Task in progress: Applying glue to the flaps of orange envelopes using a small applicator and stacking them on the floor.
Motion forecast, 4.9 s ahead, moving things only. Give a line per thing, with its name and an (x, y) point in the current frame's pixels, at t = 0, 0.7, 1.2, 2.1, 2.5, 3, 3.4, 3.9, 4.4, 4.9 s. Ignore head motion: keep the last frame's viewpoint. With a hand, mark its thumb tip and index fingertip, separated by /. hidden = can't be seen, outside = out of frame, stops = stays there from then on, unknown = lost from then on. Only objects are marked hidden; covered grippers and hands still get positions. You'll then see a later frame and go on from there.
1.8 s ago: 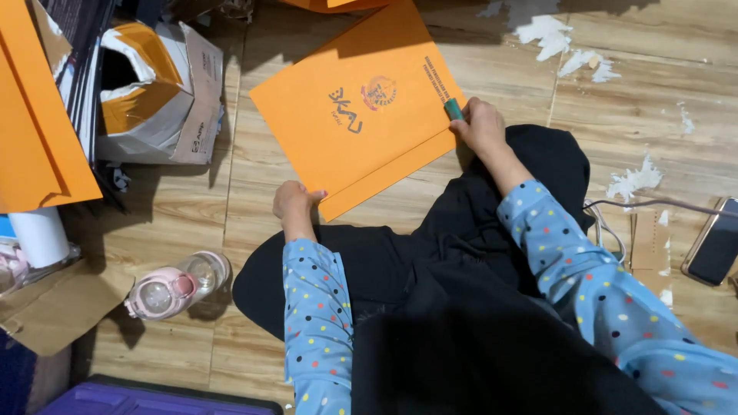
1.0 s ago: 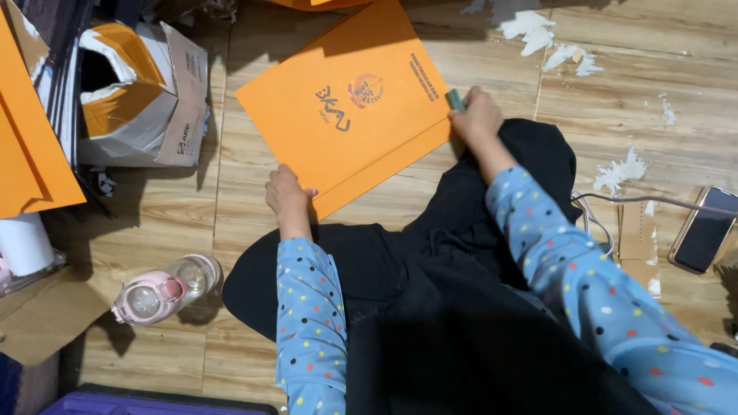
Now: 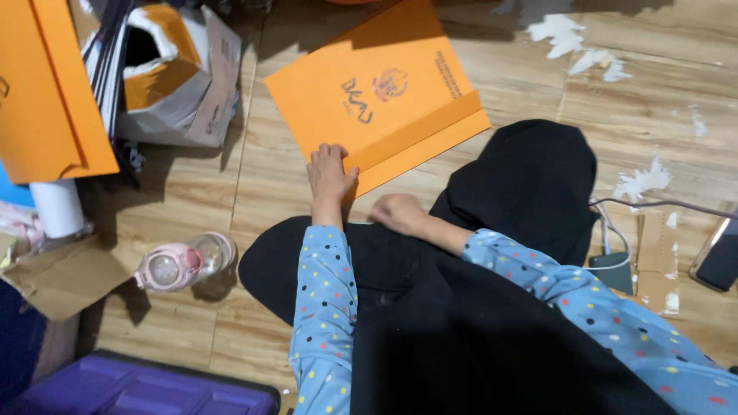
small green applicator: (362, 224) (374, 220) (382, 217) (382, 217) (382, 217) (382, 217) (382, 217) (364, 212) (357, 170) (490, 82)
orange printed envelope: (377, 97) (385, 113) outside hidden hidden hidden hidden hidden hidden hidden
orange printed envelope: hidden (315, 80) (315, 80) (379, 98) (387, 99) (382, 103) (375, 106) (384, 95) (386, 99) (381, 101)
left hand: (354, 170)/(346, 159) (284, 150)/(288, 145) (324, 152)/(314, 143) (378, 161)/(378, 161) (383, 165)/(375, 159) (356, 181)/(341, 168) (339, 188)/(322, 177) (334, 179)/(323, 175) (333, 185)/(323, 178) (332, 181)/(324, 166)
right hand: (371, 212)/(379, 212) (434, 163)/(432, 172) (497, 17)/outside (415, 147)/(415, 142) (410, 143)/(416, 140) (463, 125)/(461, 117) (466, 101)/(474, 84) (376, 207)/(374, 203) (373, 178)/(371, 170) (490, 102)/(498, 85)

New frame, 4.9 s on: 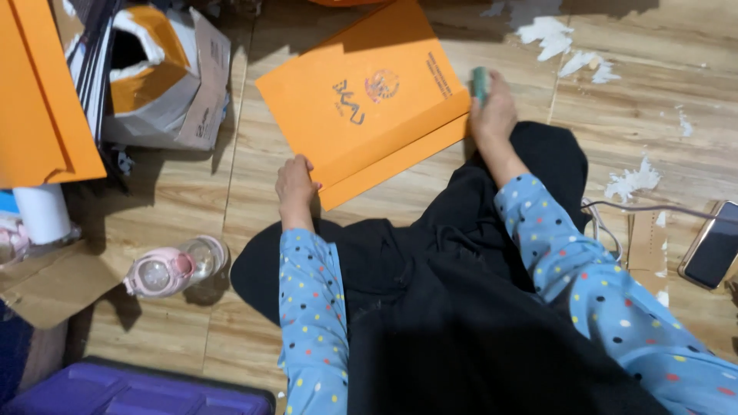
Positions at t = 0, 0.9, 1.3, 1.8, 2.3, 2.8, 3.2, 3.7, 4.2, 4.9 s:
small green applicator: (479, 84) hidden hidden (365, 235) (365, 235) (365, 235) (365, 235) (365, 235) (365, 235) hidden
orange printed envelope: (367, 101) (373, 106) (374, 102) (382, 75) hidden hidden hidden hidden hidden hidden
orange printed envelope: hidden hidden hidden (474, 129) (367, 106) (370, 101) (371, 102) (370, 114) (370, 116) (374, 107)
left hand: (319, 186)/(310, 171) (343, 169)/(340, 163) (371, 187)/(365, 184) (271, 173)/(270, 166) (391, 189)/(378, 161) (376, 175)/(374, 169) (373, 169)/(375, 174) (368, 187)/(352, 179) (342, 207)/(322, 199) (332, 201)/(323, 191)
right hand: (477, 103)/(485, 85) (363, 216)/(366, 219) (391, 163)/(393, 173) (425, 155)/(422, 167) (437, 109)/(438, 92) (418, 146)/(416, 142) (401, 151)/(403, 149) (408, 140)/(408, 138) (466, 116)/(478, 92) (377, 233)/(363, 221)

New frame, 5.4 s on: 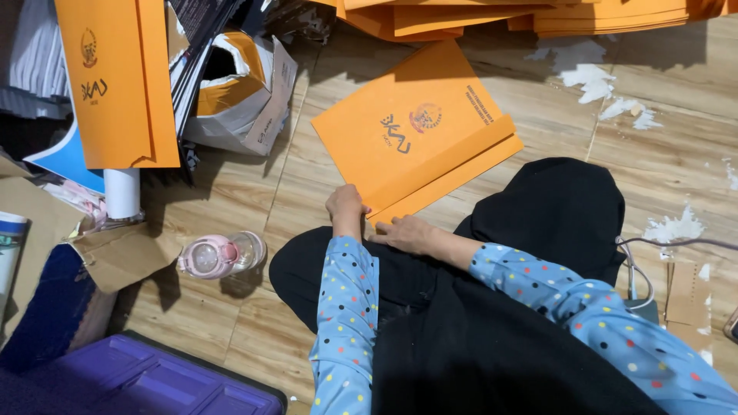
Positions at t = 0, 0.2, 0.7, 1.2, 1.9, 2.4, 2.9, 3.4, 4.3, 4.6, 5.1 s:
small green applicator: hidden hidden (390, 201) (528, 111) (396, 241) (428, 243) stops
orange printed envelope: (415, 130) (417, 131) (421, 130) (416, 134) (422, 131) (419, 153) (422, 48) hidden hidden hidden hidden
orange printed envelope: hidden hidden hidden hidden hidden (513, 129) (513, 129) (410, 134) (412, 125) (414, 131) (412, 132)
left hand: (367, 212)/(357, 202) (367, 213)/(359, 203) (366, 210)/(362, 206) (367, 213)/(361, 206) (384, 208)/(369, 200) (418, 226)/(403, 227) (354, 182)/(334, 172) (419, 215)/(418, 189) (398, 191)/(402, 179) (407, 191)/(408, 194) (409, 197)/(399, 184)
right hand: (394, 236)/(375, 237) (411, 235)/(401, 234) (399, 204)/(399, 203) (523, 123)/(530, 117) (413, 244)/(405, 234) (438, 195)/(440, 194) (481, 82)/(480, 74) (510, 133)/(525, 128) (448, 186)/(441, 166) (430, 183)/(432, 182) (431, 173)/(429, 173)

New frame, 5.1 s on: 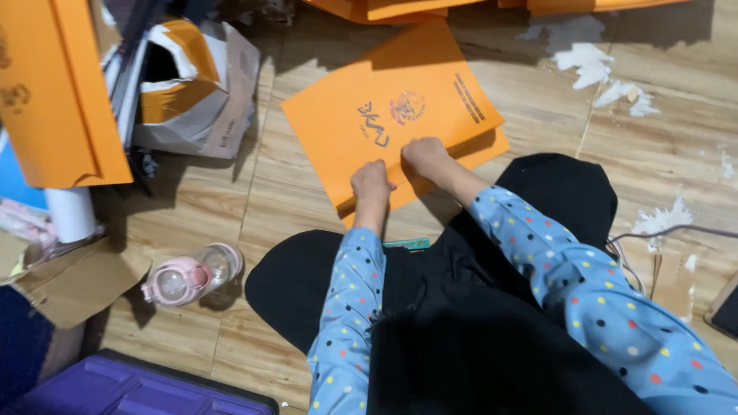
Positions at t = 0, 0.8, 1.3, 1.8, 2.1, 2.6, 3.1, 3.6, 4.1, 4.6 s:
small green applicator: (407, 243) (407, 243) (401, 223) (381, 182) (528, 105) (461, 181) (404, 245) stops
orange printed envelope: hidden hidden hidden hidden hidden hidden hidden (496, 157) (395, 123) (396, 122)
left hand: (392, 189)/(382, 175) (353, 208)/(333, 195) (346, 203)/(329, 195) (348, 202)/(330, 193) (348, 203)/(330, 200) (347, 197)/(337, 188) (379, 202)/(374, 190) (293, 179)/(293, 171) (400, 206)/(391, 180) (395, 195)/(400, 178)
right hand: (416, 163)/(413, 163) (471, 134)/(474, 116) (411, 223)/(408, 215) (390, 186)/(389, 181) (525, 113)/(537, 106) (361, 213)/(359, 211) (407, 195)/(410, 208) (435, 188)/(436, 214) (434, 148)/(434, 129) (437, 178)/(425, 155)

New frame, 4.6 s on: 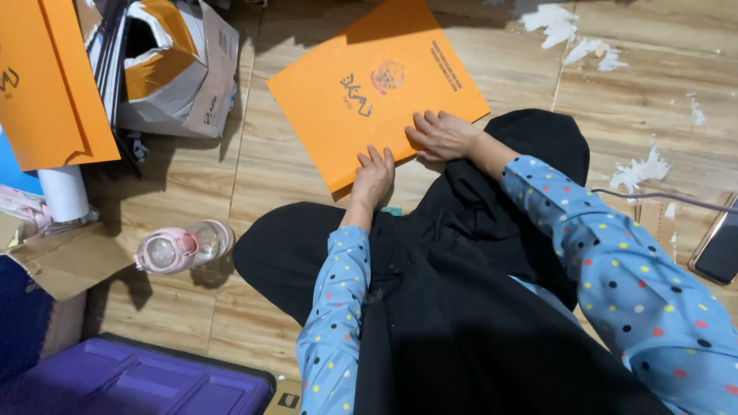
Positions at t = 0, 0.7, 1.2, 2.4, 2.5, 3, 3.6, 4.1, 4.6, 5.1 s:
small green applicator: (392, 211) (392, 211) (392, 211) (392, 211) (392, 211) (402, 191) (375, 163) (504, 86) (411, 134) (402, 165)
orange printed envelope: (376, 92) (384, 102) (392, 98) (389, 96) (393, 95) (390, 98) stops
left hand: (380, 166)/(384, 149) (383, 163)/(384, 168) (389, 170)/(378, 162) (349, 191)/(331, 182) (351, 186)/(333, 176) (348, 183)/(334, 172) (347, 184)/(329, 173) (343, 183)/(330, 162) (341, 174)/(343, 176) (355, 163)/(338, 163)
right hand: (419, 146)/(405, 123) (416, 149)/(417, 149) (415, 134)/(413, 141) (495, 83)/(497, 70) (462, 98)/(464, 87) (413, 192)/(403, 185) (386, 168)/(384, 159) (501, 101)/(513, 93) (416, 147)/(409, 138) (366, 218)/(359, 213)

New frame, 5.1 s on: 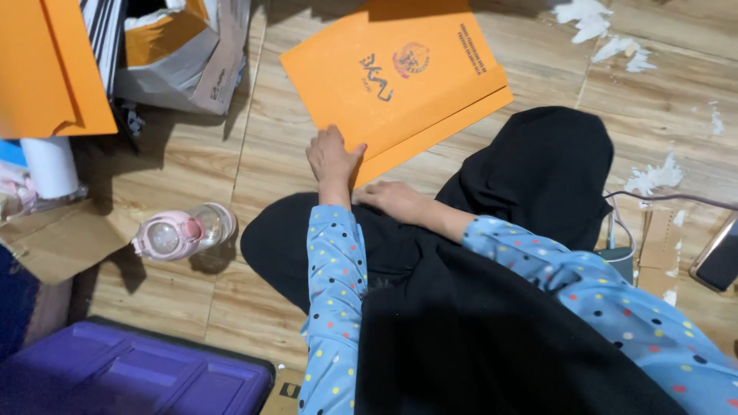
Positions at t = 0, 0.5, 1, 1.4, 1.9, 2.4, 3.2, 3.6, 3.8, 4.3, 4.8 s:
small green applicator: (410, 149) (399, 180) (389, 210) stops
orange printed envelope: (395, 78) (390, 108) (446, 60) hidden hidden hidden outside stops
orange printed envelope: hidden outside outside outside (392, 71) (391, 75) (390, 80) (387, 81) (389, 80) (395, 79) (402, 80)
left hand: (361, 146)/(343, 145) (388, 170)/(384, 171) (283, 134)/(285, 124) (394, 154)/(379, 123) (404, 151)/(412, 130) (391, 146)/(392, 148) (396, 158)/(383, 154) (396, 159)/(384, 147) (399, 161)/(385, 151) (383, 174)/(365, 164) (362, 185)/(343, 181)
right hand: (371, 205)/(364, 199) (413, 152)/(415, 156) (465, 125)/(465, 148) (451, 26)/(447, 18) (439, 130)/(423, 118) (421, 132)/(424, 131) (418, 129)/(417, 135) (419, 124)/(417, 130) (418, 121)/(416, 129) (456, 97)/(451, 107) (501, 95)/(506, 95)

